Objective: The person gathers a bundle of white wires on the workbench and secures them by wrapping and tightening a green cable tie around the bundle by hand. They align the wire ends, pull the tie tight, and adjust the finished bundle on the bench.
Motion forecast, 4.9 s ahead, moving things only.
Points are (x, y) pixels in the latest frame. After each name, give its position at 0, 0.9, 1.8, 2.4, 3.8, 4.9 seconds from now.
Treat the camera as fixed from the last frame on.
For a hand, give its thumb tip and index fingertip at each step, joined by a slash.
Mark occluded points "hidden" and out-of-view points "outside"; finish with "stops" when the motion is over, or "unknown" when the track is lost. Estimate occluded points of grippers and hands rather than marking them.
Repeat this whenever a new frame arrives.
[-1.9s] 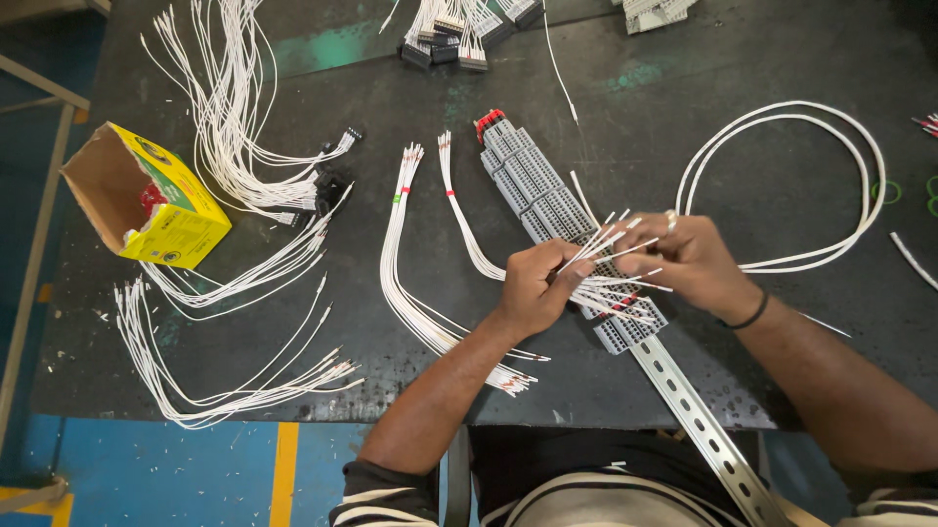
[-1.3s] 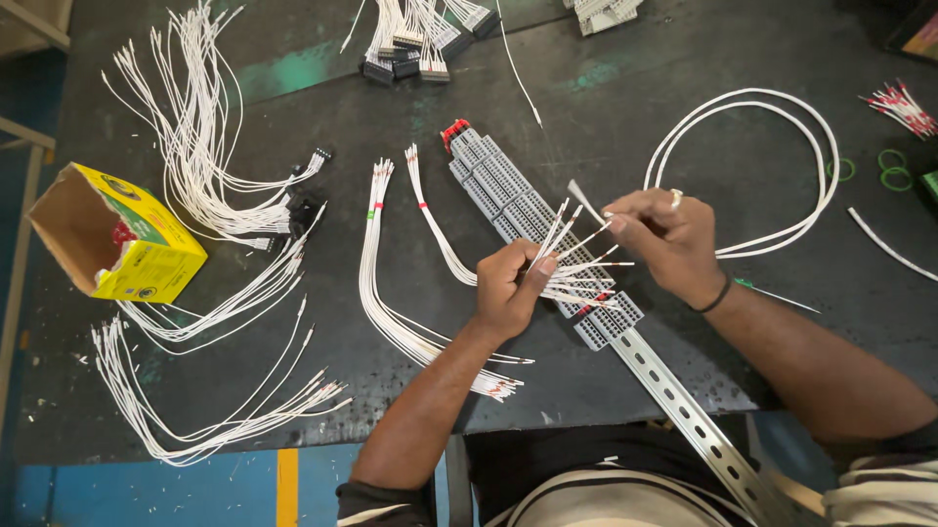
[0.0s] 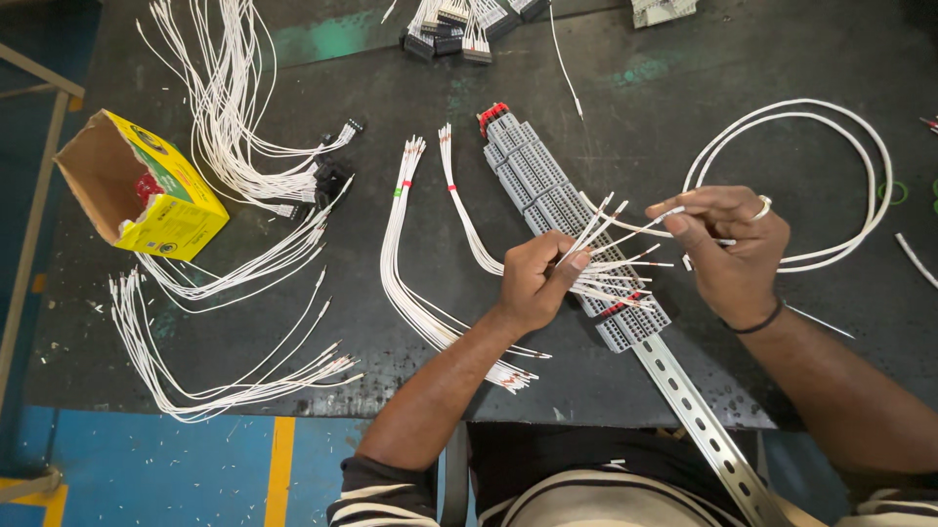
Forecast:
short white marker sleeve tube: (633, 228) (619, 244) (635, 230) (640, 249) (626, 227) (638, 236)
right hand: (671, 217)/(684, 201) (633, 262)/(630, 248) (708, 212)/(666, 218) (662, 232)/(657, 228) (683, 226)/(675, 216) (672, 225)/(671, 219)

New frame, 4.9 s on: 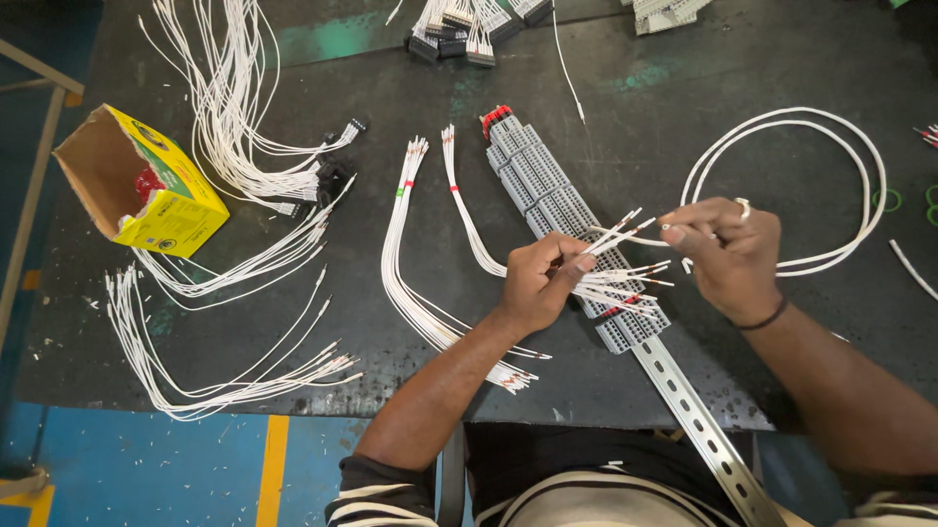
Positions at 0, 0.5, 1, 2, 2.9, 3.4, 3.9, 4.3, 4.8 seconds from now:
short white marker sleeve tube: (638, 240) (632, 228) (638, 220) (624, 226) (625, 254) (627, 223) (676, 266) (663, 260) (659, 268)
right hand: (671, 230)/(670, 223) (679, 221)/(682, 209) (683, 220)/(697, 197) (665, 236)/(676, 226) (639, 256)/(634, 250) (688, 219)/(669, 208) (664, 225)/(663, 218) (678, 222)/(671, 214) (675, 233)/(668, 223)

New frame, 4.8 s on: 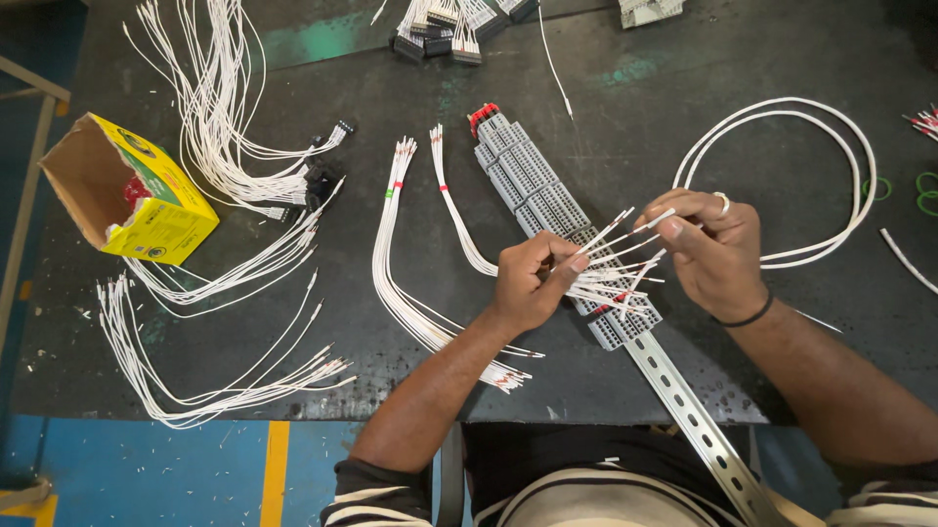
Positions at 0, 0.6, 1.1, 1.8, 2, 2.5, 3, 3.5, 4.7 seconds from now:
short white marker sleeve tube: (651, 262) (645, 249) (632, 284) (627, 229) (640, 240) (644, 236) (648, 234) (660, 236) (649, 214)
right hand: (667, 227)/(659, 217) (685, 208)/(658, 206) (626, 257)/(620, 245) (666, 202)/(654, 196) (643, 222)/(641, 213) (660, 221)/(664, 200) (665, 220)/(672, 201) (668, 221)/(673, 201) (708, 192)/(666, 193)

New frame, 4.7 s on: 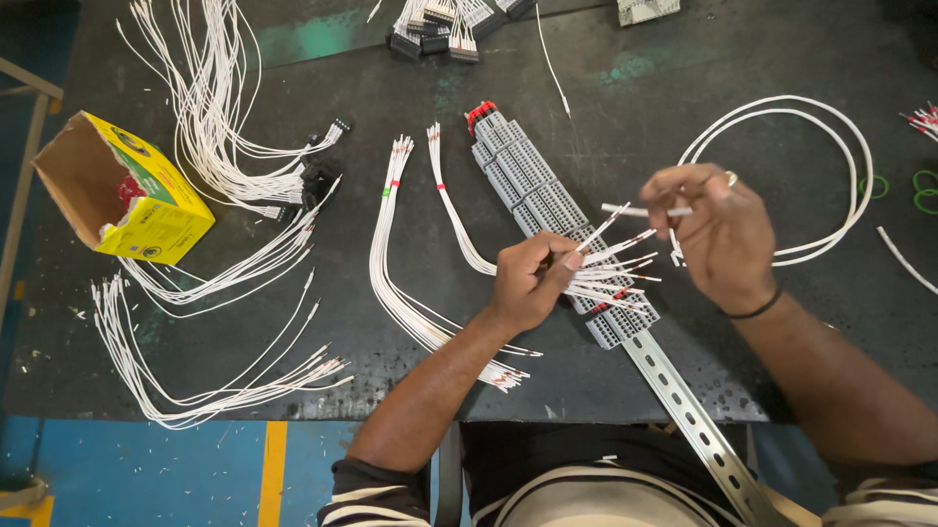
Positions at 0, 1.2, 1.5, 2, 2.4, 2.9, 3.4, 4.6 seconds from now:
short white marker sleeve tube: (646, 212) (655, 222) (658, 221) (647, 232) (638, 247) (657, 245) (667, 199) (663, 207)
right hand: (705, 191)/(663, 192) (688, 191)/(668, 185) (671, 202)/(668, 186) (653, 216)/(654, 202) (644, 230)/(644, 213) (621, 253)/(616, 250) (674, 201)/(662, 186) (672, 207)/(678, 194)

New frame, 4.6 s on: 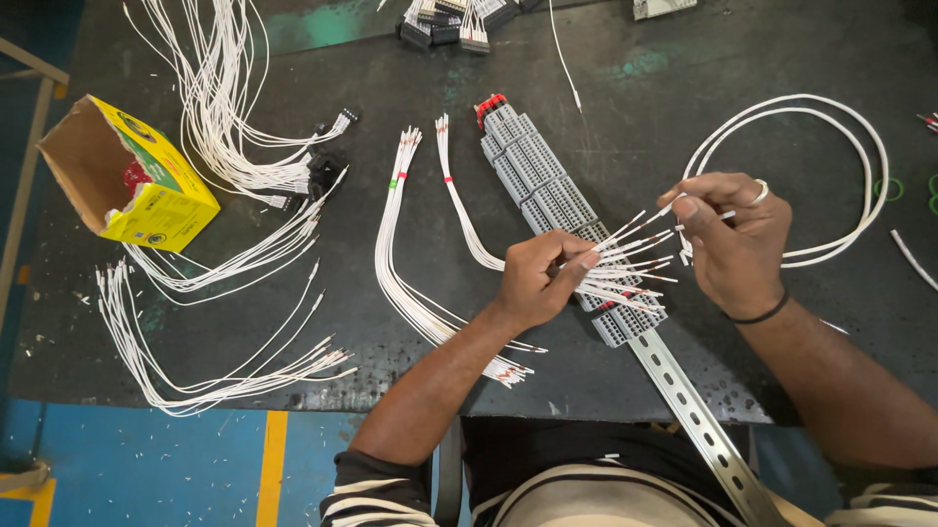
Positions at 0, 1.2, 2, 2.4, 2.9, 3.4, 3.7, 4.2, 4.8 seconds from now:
short white marker sleeve tube: (673, 205) (662, 231) (680, 188) (673, 185) (694, 194) (665, 208) (659, 214) (655, 218) (647, 223)
right hand: (681, 206)/(688, 192) (637, 239)/(637, 242) (685, 188)/(674, 165) (667, 193)/(655, 177) (689, 199)/(681, 195) (683, 199)/(674, 188) (677, 207)/(671, 196) (676, 209)/(670, 201) (664, 214)/(651, 213)

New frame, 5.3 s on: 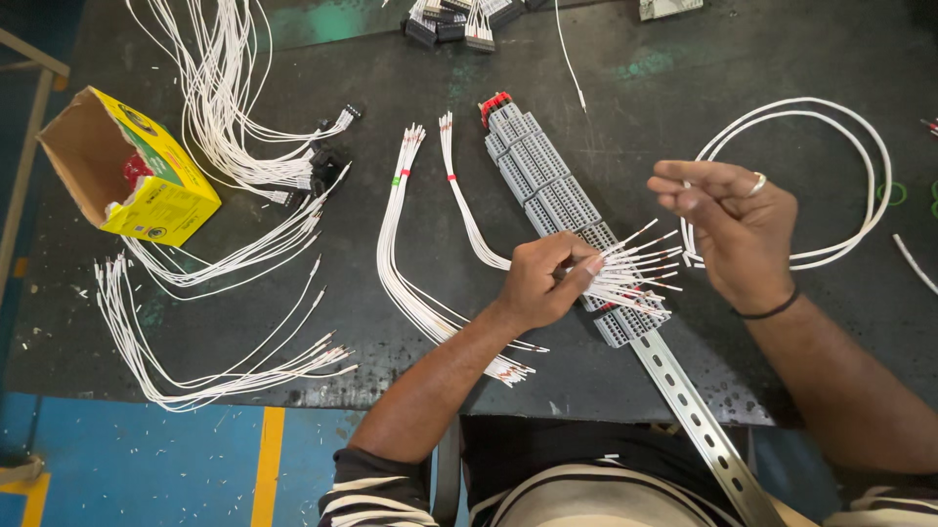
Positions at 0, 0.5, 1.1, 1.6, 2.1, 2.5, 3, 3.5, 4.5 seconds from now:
white wire bundle with red band: (604, 280) (604, 279) (601, 279) (599, 281) (601, 281) (603, 280) (607, 282) (604, 278) (597, 233)
short white marker sleeve tube: (686, 184) (668, 188) (676, 196) (672, 202) (670, 213) (662, 223) (650, 235) hidden hidden
left hand: (596, 263)/(593, 264) (595, 260)/(592, 262) (594, 260)/(588, 263) (593, 261)/(588, 262) (594, 263)/(591, 264) (596, 264)/(593, 263) (601, 265)/(595, 265) (594, 266)/(600, 248) (573, 241)/(553, 209)
right hand: (683, 196)/(676, 173) (687, 187)/(686, 172) (692, 190)/(694, 181) (675, 210)/(677, 207) (673, 223)/(676, 194) (677, 225)/(674, 207) (695, 208)/(668, 200) (702, 193)/(641, 222) (615, 193)/(585, 215)

